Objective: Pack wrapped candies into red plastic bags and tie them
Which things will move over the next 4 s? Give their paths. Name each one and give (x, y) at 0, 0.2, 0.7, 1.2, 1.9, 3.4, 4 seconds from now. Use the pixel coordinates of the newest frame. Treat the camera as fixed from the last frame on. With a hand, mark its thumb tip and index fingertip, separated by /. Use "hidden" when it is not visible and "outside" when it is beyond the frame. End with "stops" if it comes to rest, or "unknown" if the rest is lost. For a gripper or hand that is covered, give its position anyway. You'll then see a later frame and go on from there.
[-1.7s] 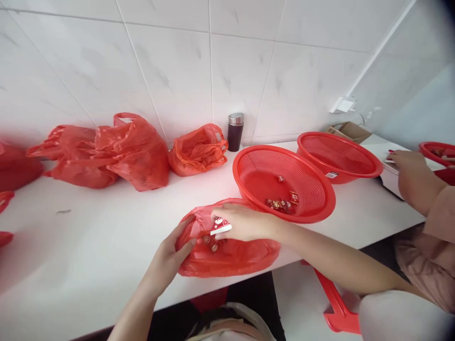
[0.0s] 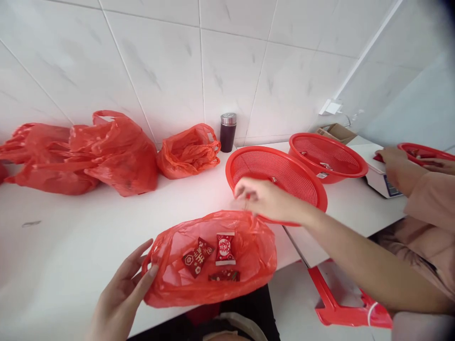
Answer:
red plastic bag: (212, 259) (208, 263) (211, 262) (211, 262) (211, 261) (198, 271) (183, 288)
bunch of small red wrapped candies: hidden hidden (277, 184) (280, 189) (268, 179) hidden hidden
right hand: (234, 208)/(237, 200) (269, 209)/(271, 194) (272, 183)/(271, 180) (289, 181)/(287, 178) (263, 188)/(265, 185) (250, 259)/(259, 253) (228, 253)/(218, 253)

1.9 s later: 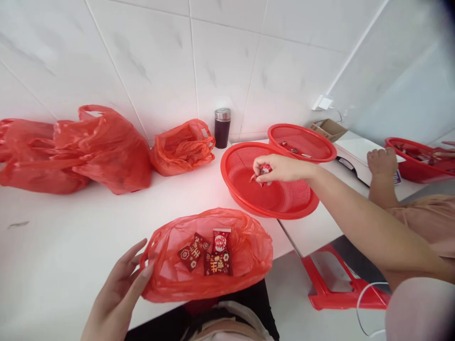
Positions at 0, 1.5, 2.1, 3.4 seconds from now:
red plastic bag: (208, 255) (195, 265) (179, 279) (135, 244)
left hand: (150, 263)/(144, 241) (134, 288)/(139, 289) (94, 277)/(102, 267) (81, 152)/(112, 170)
right hand: (258, 182)/(260, 179) (245, 251)/(254, 245) (224, 246)/(214, 246) (68, 170)/(49, 157)

